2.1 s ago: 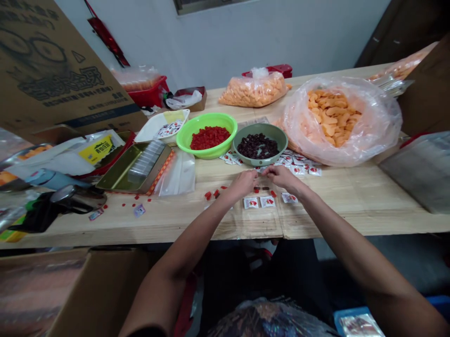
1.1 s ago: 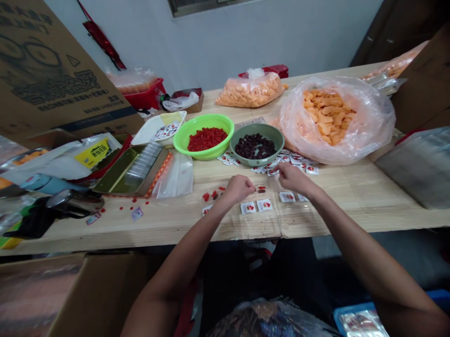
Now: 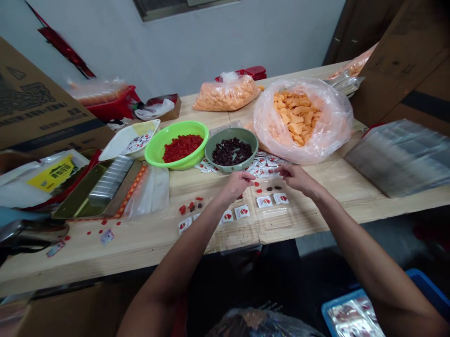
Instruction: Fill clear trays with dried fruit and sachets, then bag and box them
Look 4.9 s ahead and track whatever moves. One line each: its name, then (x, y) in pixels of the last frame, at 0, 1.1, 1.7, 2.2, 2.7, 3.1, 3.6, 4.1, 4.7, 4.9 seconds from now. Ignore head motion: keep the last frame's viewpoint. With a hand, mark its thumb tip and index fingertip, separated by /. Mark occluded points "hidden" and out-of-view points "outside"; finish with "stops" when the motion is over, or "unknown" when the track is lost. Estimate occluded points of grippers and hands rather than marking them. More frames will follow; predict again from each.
left hand: (254, 184)/(256, 181) (259, 183)/(257, 186) (179, 216)/(181, 207) (217, 210)/(220, 211) (228, 204)/(231, 204) (177, 204)/(185, 196) (182, 211)/(183, 210) (181, 212)/(185, 212) (181, 215)/(188, 215) (184, 210)/(189, 209)
right hand: (282, 181)/(274, 174) (285, 182)/(277, 178) (267, 202)/(258, 190) (247, 194)/(242, 191) (242, 194)/(242, 192) (237, 203)/(231, 194) (196, 207)/(193, 203) (192, 208)/(195, 204) (198, 199)/(198, 195) (207, 195)/(206, 192)

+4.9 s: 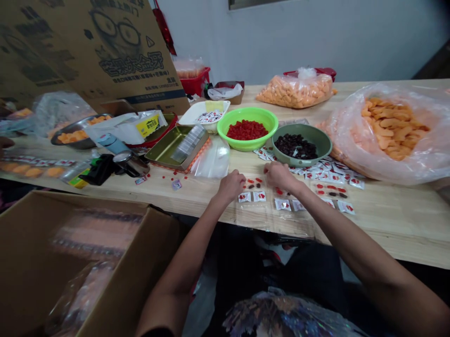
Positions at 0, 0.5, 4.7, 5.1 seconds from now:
handful of orange dried fruit slices: hidden hidden (289, 177) (296, 186)
left hand: (244, 182)/(246, 183) (250, 179)/(250, 179) (282, 168)/(282, 165) (252, 185)/(250, 177)
right hand: (268, 175)/(265, 174) (266, 179)/(262, 175) (289, 177)/(286, 174) (292, 180)/(291, 174)

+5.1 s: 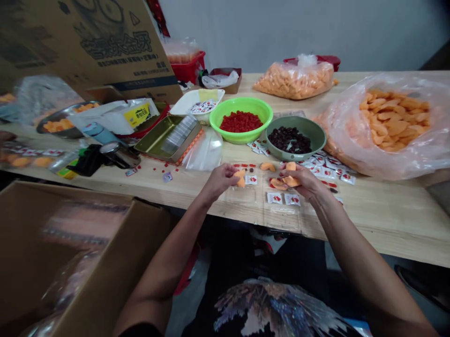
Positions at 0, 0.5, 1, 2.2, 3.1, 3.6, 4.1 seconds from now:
handful of orange dried fruit slices: (285, 181) (284, 182) (293, 171) (256, 203) (275, 187) (319, 188) (321, 193)
small portion of orange dried fruit slices: (240, 177) (250, 196) (250, 197) (242, 194) stops
small portion of orange dried fruit slices: hidden hidden hidden hidden hidden (283, 180) (289, 210)
left hand: (240, 179)/(239, 171) (247, 192)/(249, 194) (265, 178)/(266, 172) (238, 199)/(245, 192) (271, 182)/(272, 179) (281, 186)/(284, 179) (287, 228)/(296, 224)
right hand: (281, 175)/(281, 168) (281, 176)/(282, 169) (294, 167)/(290, 160) (260, 208)/(253, 208) (269, 193)/(267, 188) (314, 184)/(308, 175) (319, 189)/(313, 179)

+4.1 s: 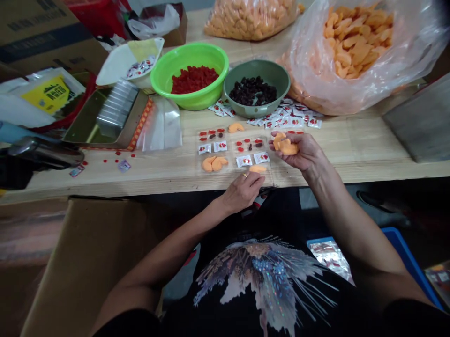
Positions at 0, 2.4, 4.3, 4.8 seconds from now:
handful of orange dried fruit slices: (285, 144) (315, 146) hidden (296, 170)
right hand: (282, 141)/(276, 132) (322, 147)/(328, 145) (318, 161)/(308, 148) unknown

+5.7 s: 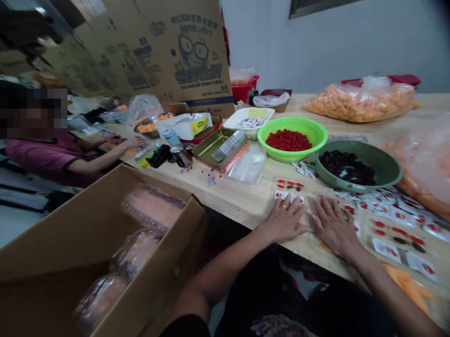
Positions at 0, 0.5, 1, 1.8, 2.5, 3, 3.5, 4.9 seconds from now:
clear plastic tray lid: hidden hidden hidden (307, 209) (290, 197) (284, 201) (276, 200) (285, 196)
left hand: (309, 230)/(305, 206) (305, 216)/(306, 199) (297, 203)/(299, 188) (308, 197)/(303, 201) (290, 194)/(280, 177) (286, 201)/(283, 188) (269, 179)/(270, 178) (216, 116)/(216, 120)
right hand: (312, 215)/(313, 200) (417, 232)/(417, 206) outside (340, 238)/(342, 200) (312, 198)/(312, 180) (296, 202)/(299, 191) (282, 192)/(285, 180) (285, 202)/(275, 196)

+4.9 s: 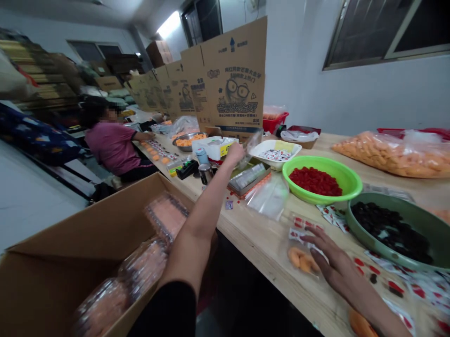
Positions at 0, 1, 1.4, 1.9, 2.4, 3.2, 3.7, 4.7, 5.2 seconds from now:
clear plastic tray lid: (251, 143) (390, 235) (402, 291) (380, 305) (381, 305) (390, 312) (380, 278) (242, 135) (244, 173)
left hand: (251, 147)/(251, 150) (436, 296)/(411, 287) (387, 290)/(368, 289) outside outside/(378, 332) (392, 332)/(358, 278) unknown
right hand: (312, 251)/(299, 240) (424, 270)/(412, 233) outside/(441, 277) (421, 317)/(418, 289) (378, 294)/(376, 270) (449, 320)/(434, 299) (416, 273)/(416, 251) (320, 230)/(313, 226) (309, 229)/(303, 230)

